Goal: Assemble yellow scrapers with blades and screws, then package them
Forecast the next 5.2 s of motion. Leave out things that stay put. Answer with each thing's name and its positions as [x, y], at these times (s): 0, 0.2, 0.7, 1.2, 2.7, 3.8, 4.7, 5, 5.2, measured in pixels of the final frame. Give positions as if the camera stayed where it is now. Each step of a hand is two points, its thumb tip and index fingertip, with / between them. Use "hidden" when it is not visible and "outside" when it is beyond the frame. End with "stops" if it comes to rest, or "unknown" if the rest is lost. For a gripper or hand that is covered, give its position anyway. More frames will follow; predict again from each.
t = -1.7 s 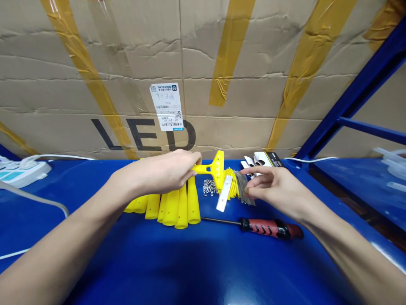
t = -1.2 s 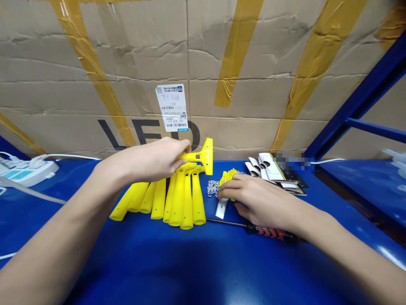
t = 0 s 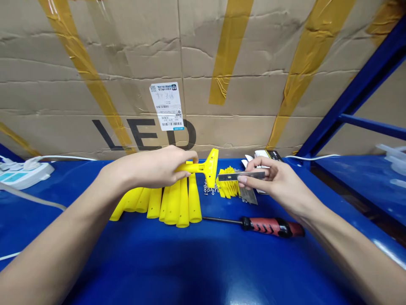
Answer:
yellow scraper handle: [190, 168] [190, 170] [196, 176] [196, 179] [189, 174] [191, 176] [186, 175] stops
metal scraper blade: [240, 175] [236, 176] [232, 181] [232, 185] [217, 176] [217, 178] [214, 176] [212, 187] [212, 188]
yellow plastic clamp plate: hidden hidden hidden hidden hidden [243, 154] [222, 173] [216, 176] [215, 176]
left hand: [188, 173]/[195, 167] [191, 175]/[197, 169] [200, 181]/[208, 175] [200, 185]/[207, 180] [191, 179]/[197, 172] [193, 180]/[194, 176] [188, 179]/[195, 173] [187, 179]/[193, 175] [187, 179]/[191, 176]
right hand: [236, 180]/[242, 173] [243, 176]/[242, 171] [229, 176]/[235, 172] [229, 179]/[234, 169] [242, 182]/[233, 173] [235, 152]/[244, 155] [220, 172]/[225, 158] [212, 177]/[222, 162] [212, 174]/[219, 161]

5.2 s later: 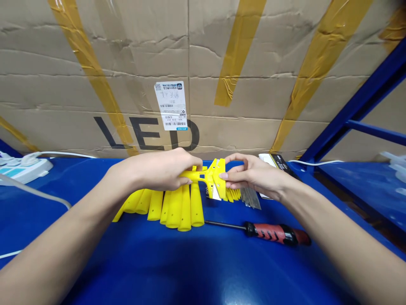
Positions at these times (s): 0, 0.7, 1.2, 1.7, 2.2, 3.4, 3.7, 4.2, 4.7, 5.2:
yellow scraper handle: [190, 176] [191, 175] [191, 171] [184, 166] [185, 168] [181, 173] [182, 174] [187, 179] stops
metal scraper blade: [216, 191] [222, 181] [222, 174] [208, 173] [202, 181] [199, 189] [200, 189] [207, 180] [206, 175] [205, 176]
yellow plastic clamp plate: [219, 179] [214, 177] [213, 175] [201, 172] [196, 181] [193, 187] [194, 188] [200, 181] stops
left hand: [190, 180]/[195, 177] [190, 179]/[197, 174] [209, 176]/[191, 181] [199, 170]/[184, 176] [194, 177]/[181, 181] [190, 184]/[175, 189] [192, 184]/[175, 190] [197, 181]/[182, 186] stops
right hand: [217, 177]/[224, 163] [211, 183]/[221, 180] [210, 182]/[215, 178] [222, 190]/[220, 188] [220, 195]/[218, 199] [221, 190]/[224, 192] [220, 192]/[222, 197] [210, 184]/[220, 195] [212, 190]/[209, 199] [211, 191]/[213, 200]

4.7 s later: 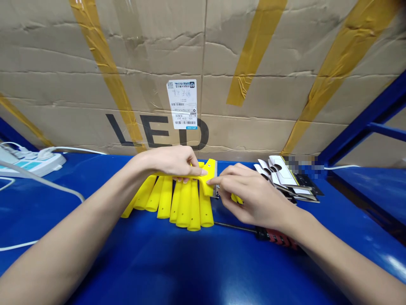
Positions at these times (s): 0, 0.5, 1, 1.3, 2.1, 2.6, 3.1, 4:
yellow scraper handle: [197, 177] [197, 179] [206, 173] [214, 176] [211, 174] [191, 185] [177, 185] [180, 191]
metal scraper blade: [216, 175] [216, 175] [227, 175] [235, 177] [245, 175] [243, 153] [215, 151] [221, 158]
yellow plastic clamp plate: [208, 177] [208, 179] [219, 173] [228, 175] [238, 172] [232, 160] hidden hidden
left hand: [206, 178]/[191, 183] [206, 179]/[192, 185] [215, 172]/[204, 179] [226, 172]/[213, 174] [219, 179]/[245, 185] [225, 173]/[233, 161] [201, 166]/[205, 152] [208, 175]/[210, 161]
right hand: [224, 191]/[220, 199] [224, 192]/[225, 201] [221, 168]/[222, 176] [223, 173]/[227, 176] [233, 174]/[237, 176] [236, 165]/[237, 173] [224, 196]/[221, 201] [235, 177]/[240, 177]

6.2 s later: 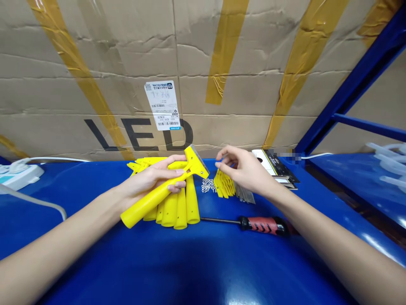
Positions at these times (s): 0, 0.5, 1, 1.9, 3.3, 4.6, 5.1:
yellow scraper handle: [162, 192] [160, 189] [161, 191] [164, 197] [165, 203] [163, 194] [163, 195]
metal scraper blade: [200, 158] [195, 157] [197, 157] [205, 165] [215, 175] [201, 161] [202, 160]
small silver screw: [202, 172] [197, 169] [199, 169] [205, 179] [213, 185] [204, 175] [204, 174]
small silver screw: hidden hidden hidden [205, 168] [203, 166] [194, 160] [195, 160]
red and black screwdriver: [254, 224] [254, 224] [254, 224] [254, 224] [254, 224] [258, 185] [256, 183]
left hand: [185, 173]/[191, 158] [182, 170]/[186, 155] [184, 171]/[189, 157] [191, 178]/[195, 166] [194, 183]/[200, 170] [189, 174]/[194, 160] [190, 174]/[194, 161]
right hand: [216, 166]/[217, 164] [212, 190]/[209, 193] [217, 196]/[210, 199] [208, 169]/[212, 166] [204, 167]/[209, 154] [256, 190]/[248, 181] [252, 190]/[244, 180]

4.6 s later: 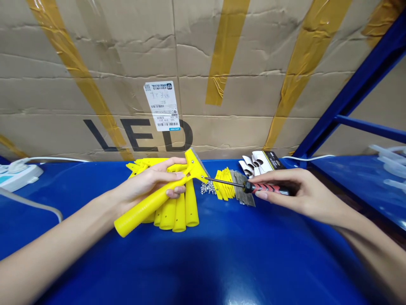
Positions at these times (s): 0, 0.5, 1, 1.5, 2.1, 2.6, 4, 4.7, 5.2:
yellow scraper handle: [160, 197] [161, 197] [162, 203] [164, 201] [167, 207] [165, 207] [166, 215] stops
metal scraper blade: [200, 163] [201, 162] [195, 157] [190, 158] [196, 161] [194, 160] stops
small silver screw: [203, 177] [203, 176] [196, 170] [193, 170] [198, 173] [196, 171] stops
red and black screwdriver: [258, 188] [256, 186] [245, 180] [243, 175] [248, 172] [245, 172] [247, 174] [243, 172] [246, 173]
left hand: [187, 177]/[193, 162] [189, 176]/[193, 163] [190, 173]/[187, 160] [188, 173]/[185, 159] [193, 177]/[189, 163] [190, 174]/[186, 161] [196, 175]/[184, 165] [195, 174]/[183, 165] [194, 173]/[182, 165]
right hand: [256, 193]/[248, 184] [252, 193]/[244, 182] [256, 166]/[254, 172] [255, 170]/[253, 167] [265, 164]/[264, 162] [269, 159]/[268, 164] [269, 161]/[264, 165] [265, 165]/[263, 163] [266, 162]/[261, 167]

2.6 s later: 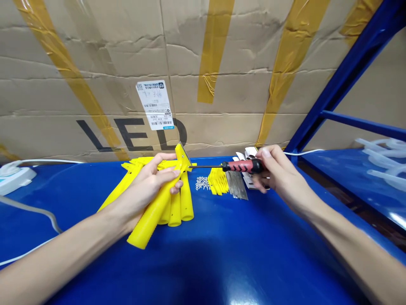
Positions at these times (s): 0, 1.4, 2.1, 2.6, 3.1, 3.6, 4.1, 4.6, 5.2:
yellow scraper handle: [159, 202] [159, 209] [157, 206] [158, 208] [158, 206] [155, 210] [158, 211] stops
small silver screw: [189, 167] [189, 169] [186, 167] [188, 167] [187, 168] [182, 167] [194, 174] [195, 173] hidden
red and black screwdriver: [236, 166] [238, 168] [233, 165] [236, 167] [234, 167] [231, 168] [244, 161] [243, 161] [239, 159]
left hand: [183, 169]/[179, 158] [188, 170]/[177, 162] [187, 169]/[176, 161] [186, 168]/[175, 161] [187, 170]/[176, 163] [182, 167]/[174, 161] [187, 171]/[182, 164] [188, 171]/[181, 164] [191, 170]/[177, 162]
right hand: [257, 153]/[258, 157] [257, 154]/[253, 158] [253, 158]/[252, 157] [253, 155]/[251, 161] [250, 164]/[248, 161] [246, 163]/[244, 164] [255, 160]/[261, 156] [252, 164]/[260, 158] [262, 153]/[258, 152]

